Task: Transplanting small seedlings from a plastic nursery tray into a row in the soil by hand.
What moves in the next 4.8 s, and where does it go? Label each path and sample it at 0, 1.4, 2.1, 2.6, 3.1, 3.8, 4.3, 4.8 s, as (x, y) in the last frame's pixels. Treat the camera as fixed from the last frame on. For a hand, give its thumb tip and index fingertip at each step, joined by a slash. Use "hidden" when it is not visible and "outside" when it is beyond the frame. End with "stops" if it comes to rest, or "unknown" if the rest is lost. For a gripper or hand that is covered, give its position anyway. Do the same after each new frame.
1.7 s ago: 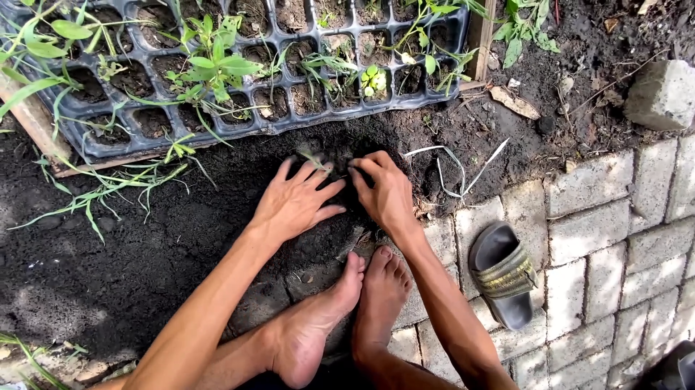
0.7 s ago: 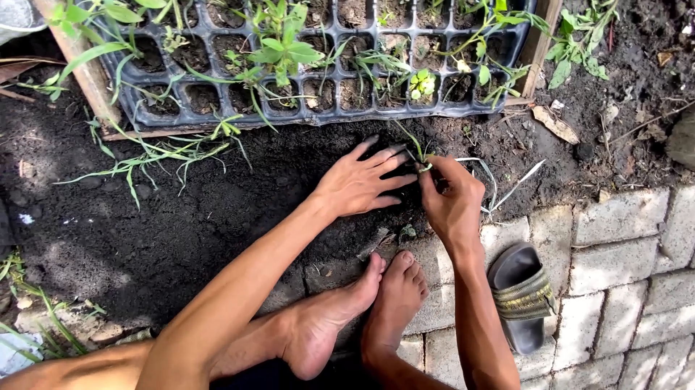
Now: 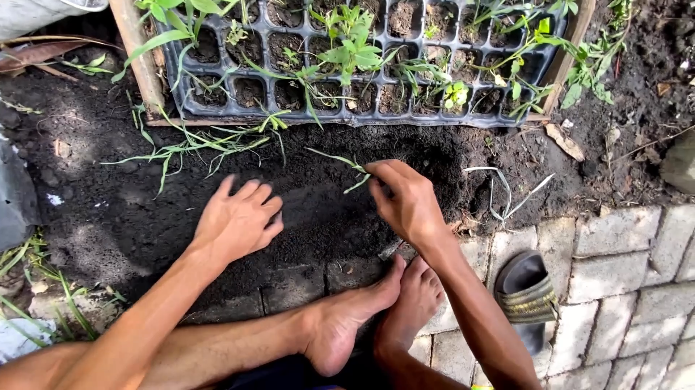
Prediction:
small green seedling: (350, 168) (426, 166) (424, 167) (425, 161) (443, 163) stops
small green seedling: hidden hidden hidden hidden (218, 152) (371, 165) (383, 166) (388, 172)
left hand: (281, 217)/(274, 208) (316, 211)/(303, 184) (415, 187)/(429, 152) (338, 212)/(323, 182) (247, 208)/(189, 184) (285, 209)/(273, 186) (359, 193)/(353, 154) (368, 208)/(372, 176)
right hand: (374, 181)/(363, 172) (429, 171)/(425, 165) (430, 176)/(431, 164) (420, 182)/(419, 158) (252, 148)/(238, 134) (378, 177)/(377, 168) (386, 183)/(383, 167) (381, 185)/(375, 162)

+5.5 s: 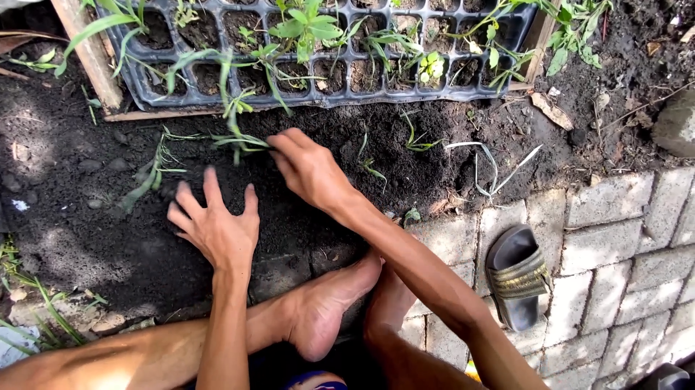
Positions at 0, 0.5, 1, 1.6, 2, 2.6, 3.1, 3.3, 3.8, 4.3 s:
long-leaved green seedling: (237, 132) (309, 139) (311, 143) (298, 147) stops
thin wispy green seedling: (155, 171) (155, 171) (155, 171) (155, 171) (212, 147) (252, 225) (244, 198) (234, 193) (242, 197) (226, 200)
left hand: (252, 192)/(208, 172) (306, 196)/(288, 146) (306, 196)/(301, 153) (209, 228)/(143, 212) (184, 203)/(135, 191) (240, 215)/(240, 197) (242, 199)/(241, 187) (219, 212)/(185, 188) (240, 224)/(216, 176) (210, 185)/(200, 146)
right hand: (277, 157)/(267, 146) (313, 179)/(306, 170) (316, 186)/(306, 163) (257, 191)/(243, 168) (233, 189)/(214, 166) (249, 190)/(246, 190) (250, 196)/(243, 176) (252, 193)/(241, 177) (257, 194)/(250, 176) (242, 203)/(232, 191)

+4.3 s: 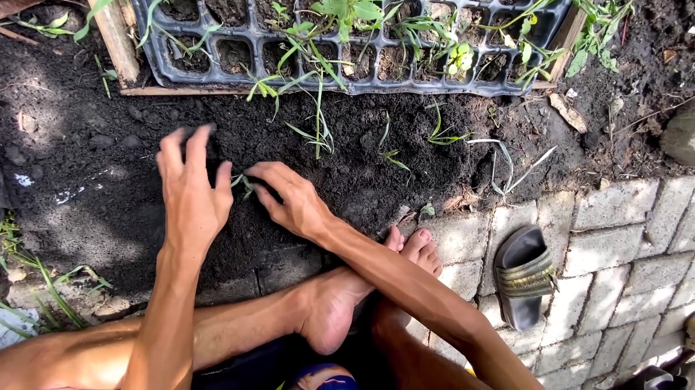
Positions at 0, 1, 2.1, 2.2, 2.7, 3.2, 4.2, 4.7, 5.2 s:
left hand: (226, 166)/(218, 124) (228, 193)/(230, 173) (226, 160)/(238, 130) (233, 153)/(243, 124) (219, 210)/(216, 164) (243, 218)/(231, 189) (222, 222)/(199, 170) (248, 215)/(220, 179) (262, 217)/(266, 193)
right hand: (257, 185)/(248, 173) (258, 185)/(251, 164) (256, 182)/(246, 160) (259, 181)/(248, 162) (269, 177)/(257, 162) (264, 184)/(254, 168) (254, 214)/(258, 159) (276, 181)/(260, 165) (292, 182)/(273, 153)

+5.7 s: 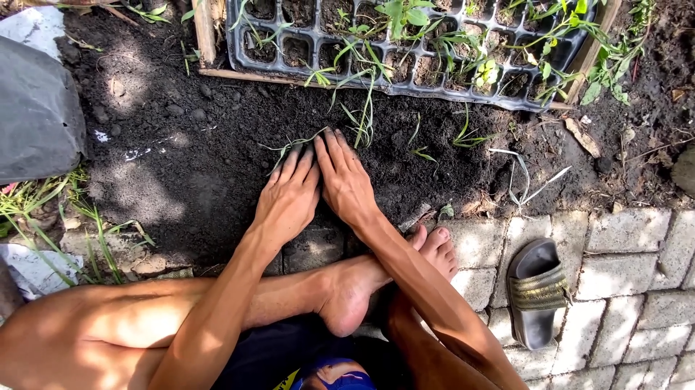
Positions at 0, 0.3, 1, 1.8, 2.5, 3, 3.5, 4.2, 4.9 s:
long-leaved green seedling: (365, 119) (365, 119) (365, 119) (365, 119) (365, 119) (372, 118) (364, 118) (360, 116) (221, 98)
thin wispy green seedling: (289, 147) (289, 147) (289, 147) (293, 165) (223, 108) (239, 101) stops
left hand: (315, 189)/(319, 160) (316, 189)/(318, 160) (249, 174)/(249, 156) (285, 181)/(279, 169) (243, 188)/(243, 174) (345, 181)/(350, 162) (357, 185)/(352, 164) (355, 174)/(351, 159) (287, 186)/(281, 173)
right hand: (332, 178)/(318, 137) (332, 182)/(324, 141) (307, 163)/(307, 138) (298, 158)/(294, 147) (262, 122)/(239, 93) (363, 157)/(367, 136) (363, 148)/(364, 135) (362, 140)/(362, 130) (291, 136)/(271, 122)

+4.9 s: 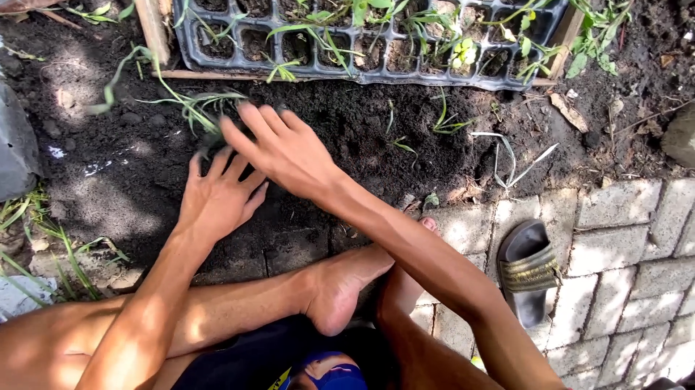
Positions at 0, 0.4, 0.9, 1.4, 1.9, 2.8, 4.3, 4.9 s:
small green seedling: (445, 121) (445, 121) (445, 121) (445, 121) (445, 121) (442, 105) (440, 111) (459, 117)
small green seedling: (396, 138) (406, 133) (402, 137) (405, 125) (400, 121) hidden hidden hidden
long-leaved green seedling: (179, 100) (214, 108) stops
left hand: (265, 186)/(257, 173) (333, 163)/(336, 141) (366, 174)/(368, 158) (377, 168)/(372, 152) (277, 186)/(271, 167) (420, 164)/(423, 117) (403, 162)/(397, 148) (284, 187)/(280, 171)
right hand: (254, 135)/(229, 123) (386, 165)/(394, 156) (393, 149)/(389, 125) (397, 138)/(391, 125) (388, 137)/(384, 127) (442, 117)/(445, 109) (444, 126)/(444, 117) (456, 130)/(457, 118)

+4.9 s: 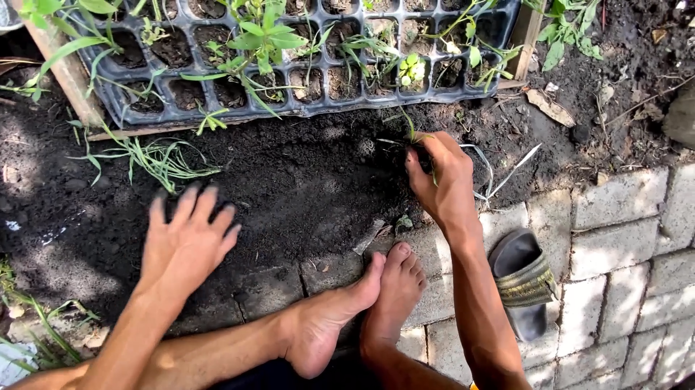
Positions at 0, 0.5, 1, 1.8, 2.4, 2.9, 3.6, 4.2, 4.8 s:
small green seedling: (413, 136) (416, 138) (367, 139) (370, 138) (362, 135) (358, 135) (366, 175) (372, 163) (358, 147)
left hand: (238, 226)/(235, 208) (343, 186)/(346, 168) (248, 212)/(245, 198) (340, 178)/(348, 159) (193, 239)/(186, 216) (186, 233)/(183, 205) (103, 286)/(148, 233) (182, 223)/(150, 195) (299, 194)/(296, 162)
right hand: (407, 152)/(405, 140) (406, 151)/(404, 144) (371, 161)/(370, 149) (370, 160)/(368, 145) (366, 159)/(367, 153) (376, 161)/(370, 151) (375, 164)/(365, 169) (380, 167)/(367, 153) (372, 154)/(366, 141)

